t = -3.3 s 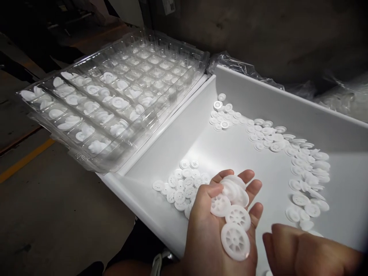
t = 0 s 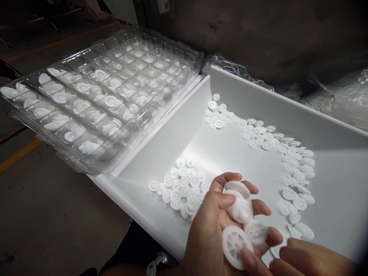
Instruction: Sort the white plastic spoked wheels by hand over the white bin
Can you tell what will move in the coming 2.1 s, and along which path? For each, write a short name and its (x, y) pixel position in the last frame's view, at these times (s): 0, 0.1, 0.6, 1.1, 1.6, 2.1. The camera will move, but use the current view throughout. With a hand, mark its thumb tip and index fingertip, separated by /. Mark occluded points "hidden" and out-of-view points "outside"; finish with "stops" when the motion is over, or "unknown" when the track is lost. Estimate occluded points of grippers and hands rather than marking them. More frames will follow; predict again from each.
small handful of white spoked wheels: (243, 210) (243, 211) (235, 204) (223, 196) (224, 197) (227, 200)
left hand: (233, 194)/(233, 181) (235, 195)/(235, 181) (223, 188)/(222, 174) (204, 172)/(212, 164) (207, 173)/(212, 165) (211, 175)/(215, 170)

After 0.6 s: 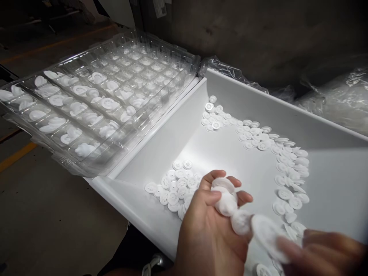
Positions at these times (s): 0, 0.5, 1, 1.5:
small handful of white spoked wheels: (230, 204) (219, 197) (220, 198) (224, 200)
left hand: (218, 189)/(218, 175) (200, 173)/(208, 165) (203, 174)/(208, 166) (207, 176)/(211, 171)

